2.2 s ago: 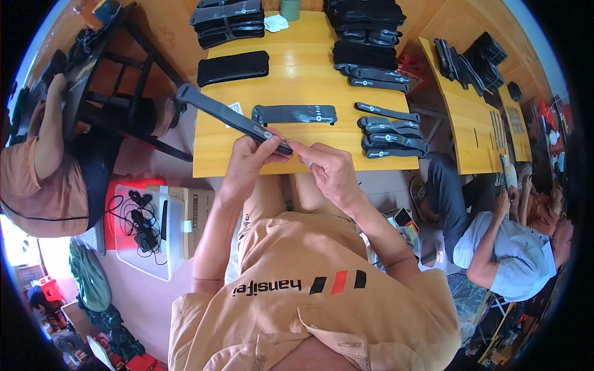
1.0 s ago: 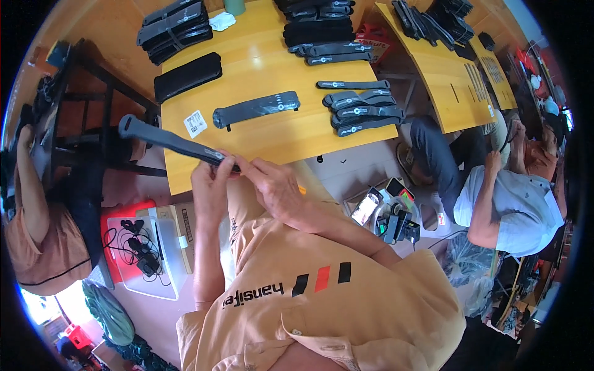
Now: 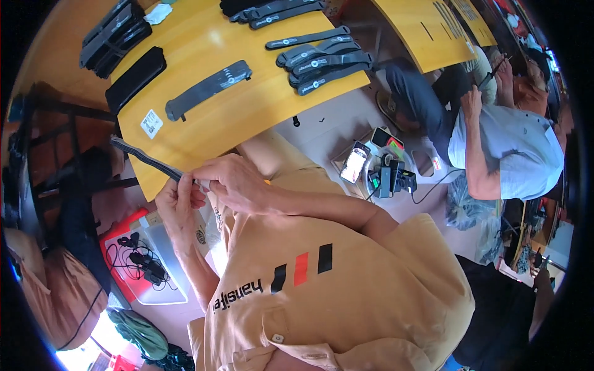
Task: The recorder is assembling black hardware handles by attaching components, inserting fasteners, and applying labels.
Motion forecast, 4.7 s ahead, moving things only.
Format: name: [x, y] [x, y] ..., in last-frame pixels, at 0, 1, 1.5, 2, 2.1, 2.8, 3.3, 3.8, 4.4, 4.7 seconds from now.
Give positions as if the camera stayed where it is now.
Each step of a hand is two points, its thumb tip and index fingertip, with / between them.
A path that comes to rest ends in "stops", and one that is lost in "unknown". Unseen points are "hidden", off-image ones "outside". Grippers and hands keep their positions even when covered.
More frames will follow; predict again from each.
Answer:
stack of dark gray hook-and-loop straps: [156, 164] [159, 173] [163, 173] [194, 160] [189, 187] [135, 166] [143, 146] stops
dark gray strap with white logo: hidden hidden hidden [196, 151] [212, 108] outside [211, 45] [209, 155] [210, 101] [209, 99]
orange-handled awl: [206, 187] [194, 195] [224, 184] [266, 168] [303, 108] [313, 77] [320, 54] [288, 119] [267, 74] [267, 72]
left hand: [186, 172]/[196, 184] [167, 192]/[179, 215] [171, 210]/[190, 224] [176, 211]/[179, 239] [162, 233]/[165, 254] [139, 188]/[152, 206] [164, 171]/[182, 190] [186, 162]/[192, 149] [177, 121]/[179, 118] [178, 117]/[177, 118]
right hand: [212, 182]/[200, 180] [194, 202]/[188, 192] [189, 223]/[190, 219] [241, 96]/[227, 111] [292, 34]/[275, 41] outside [294, 31]/[282, 17] [258, 122]/[253, 113] [253, 80]/[250, 76] [255, 77]/[253, 74]

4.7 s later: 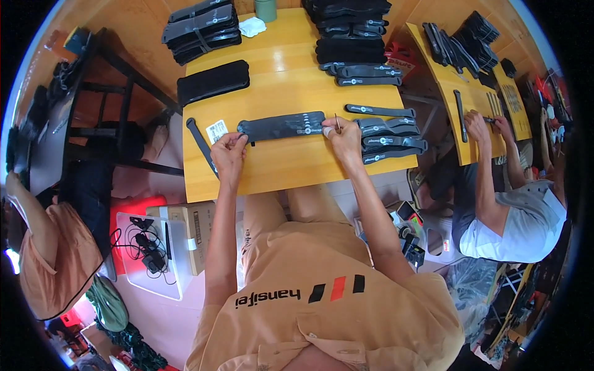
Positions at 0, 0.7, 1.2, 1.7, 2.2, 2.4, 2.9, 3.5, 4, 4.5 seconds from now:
stack of dark gray hook-and-loop straps: [203, 147] [203, 147] [203, 147] [203, 147] [203, 147] [203, 147] [206, 150] [226, 156] [209, 169] [196, 180]
orange-handled awl: [338, 128] [340, 125] [339, 124] [338, 123] [335, 122] [339, 121] [340, 148] [283, 190] [309, 211] [287, 198]
left hand: [245, 136]/[243, 136] [246, 135]/[243, 137] [246, 135]/[243, 137] [246, 135]/[243, 138] [245, 135]/[239, 135] [247, 135]/[238, 133] [215, 160]/[205, 159] [252, 172]/[247, 169] [240, 170]/[248, 162] [245, 177]/[243, 162]
right hand: [327, 129]/[326, 125] [327, 127]/[329, 123] [328, 127]/[329, 123] [328, 126]/[329, 123] [327, 125]/[329, 124] [328, 125]/[331, 124] [330, 146]/[326, 144] [266, 192]/[265, 180] [290, 187]/[278, 172] [289, 195]/[272, 171]

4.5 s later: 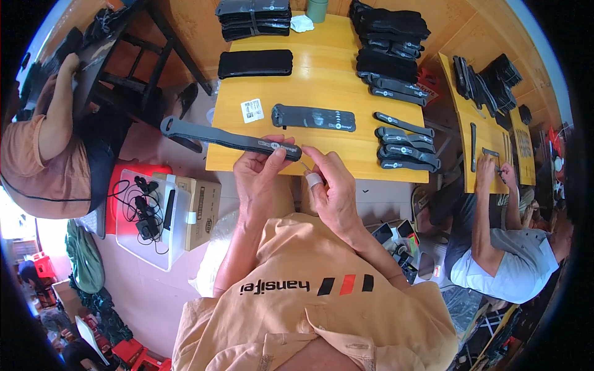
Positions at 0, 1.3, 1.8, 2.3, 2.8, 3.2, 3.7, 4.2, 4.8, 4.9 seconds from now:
stack of dark gray hook-and-loop straps: [232, 140] [243, 183] [261, 195] [272, 196] [226, 138] [246, 126] [258, 119] [253, 124] [260, 142] [282, 151]
orange-handled awl: [315, 178] hidden [301, 170] [305, 156] [307, 164] [310, 170] hidden hidden [304, 188] [313, 195]
left hand: [281, 148]/[280, 135] [288, 160]/[282, 146] [289, 163]/[284, 152] [298, 159]/[291, 147] [278, 147]/[283, 142] [273, 140]/[285, 143] [279, 138]/[290, 141] [290, 158]/[290, 172] [278, 169]/[276, 188] [290, 185]/[283, 204]
right hand: [316, 176]/[307, 149] [306, 176]/[299, 146] [301, 174]/[295, 146] [307, 163]/[297, 143] [319, 161]/[302, 143] [316, 170]/[303, 151] [315, 173]/[300, 152] [310, 174]/[296, 155] [302, 187]/[295, 175] [300, 199]/[295, 189]

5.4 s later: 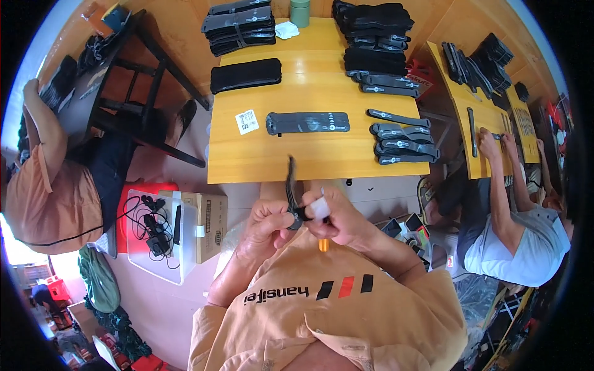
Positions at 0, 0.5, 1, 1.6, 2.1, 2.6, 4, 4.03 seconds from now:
stack of dark gray hook-and-loop straps: [291, 193] [259, 230] [233, 145] [234, 139] stops
dark gray strap with white logo: [302, 213] [438, 113] [382, 86] [307, 142] [299, 148] [306, 136] [312, 131] [311, 131]
orange-handled awl: [324, 237] [459, 132] [434, 147] [389, 173] [367, 155] [367, 154] [357, 129] [357, 129]
left hand: [289, 215]/[283, 232] [207, 253]/[199, 260] [238, 173]/[242, 187] [302, 201]/[317, 192] [267, 156]/[265, 153] [266, 137]/[269, 141] [270, 131]/[267, 133] [270, 130]/[266, 132]
right hand: [313, 199]/[314, 212] [483, 103]/[479, 110] [415, 117]/[418, 116] [367, 167]/[362, 158] [346, 154]/[346, 152] [349, 140]/[346, 137] [348, 131]/[350, 130] [348, 131]/[350, 130]

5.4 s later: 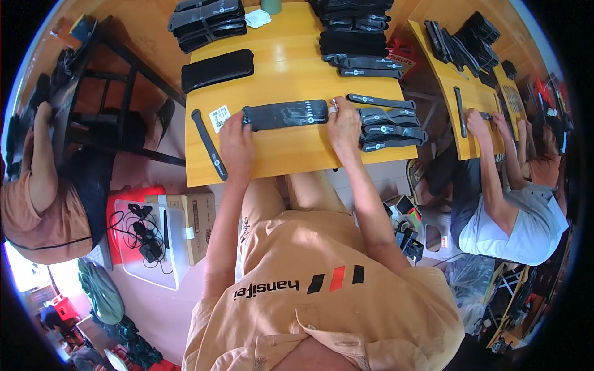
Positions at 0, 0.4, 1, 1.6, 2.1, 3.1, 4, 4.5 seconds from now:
stack of dark gray hook-and-loop straps: [209, 145] [209, 145] [209, 145] [212, 154] [206, 145] [189, 155] [198, 207] [216, 216]
orange-handled awl: [336, 108] [330, 111] [341, 112] [263, 180] [291, 184] [287, 181] [283, 177] [279, 173]
left hand: [252, 127]/[241, 112] [289, 129]/[276, 103] [252, 132]/[227, 113] [234, 164]/[230, 158] [234, 152]/[243, 146] [243, 158]/[242, 145] [261, 165]/[250, 149] [259, 168]/[246, 152]
right hand: [333, 107]/[334, 102] [299, 92]/[301, 89] [313, 88]/[312, 83] [250, 181]/[249, 171] [282, 157]/[265, 148] [295, 185]/[277, 150] [288, 182]/[271, 150] [281, 179]/[268, 146]

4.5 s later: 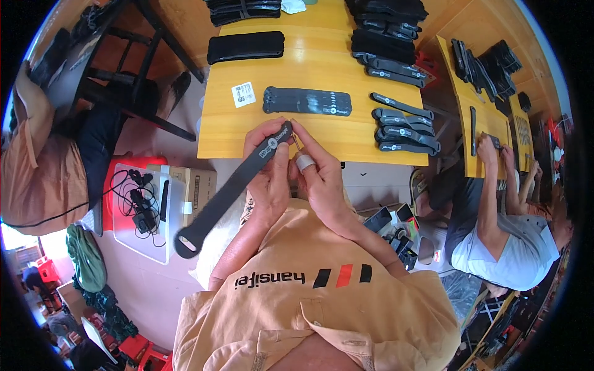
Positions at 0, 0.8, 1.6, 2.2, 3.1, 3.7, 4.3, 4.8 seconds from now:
stack of dark gray hook-and-loop straps: [239, 183] [237, 170] [249, 175] [243, 151] [235, 153] [239, 160] [235, 138] [256, 99]
orange-handled awl: [301, 154] [299, 151] [300, 151] [326, 152] [321, 164] [318, 169] [315, 173] [315, 164]
left hand: [284, 144]/[274, 126] [277, 133]/[277, 125] [283, 137]/[284, 128] [283, 145]/[288, 138] [290, 145]/[292, 139] [294, 144]/[296, 140] [284, 146]/[288, 144] [302, 147]/[296, 155]
right hand: [301, 160]/[294, 125] [297, 165]/[294, 128] [302, 154]/[297, 126] [332, 150]/[313, 125] [338, 172]/[313, 147] [330, 172]/[314, 143] [321, 173]/[301, 148] [324, 165]/[306, 145]

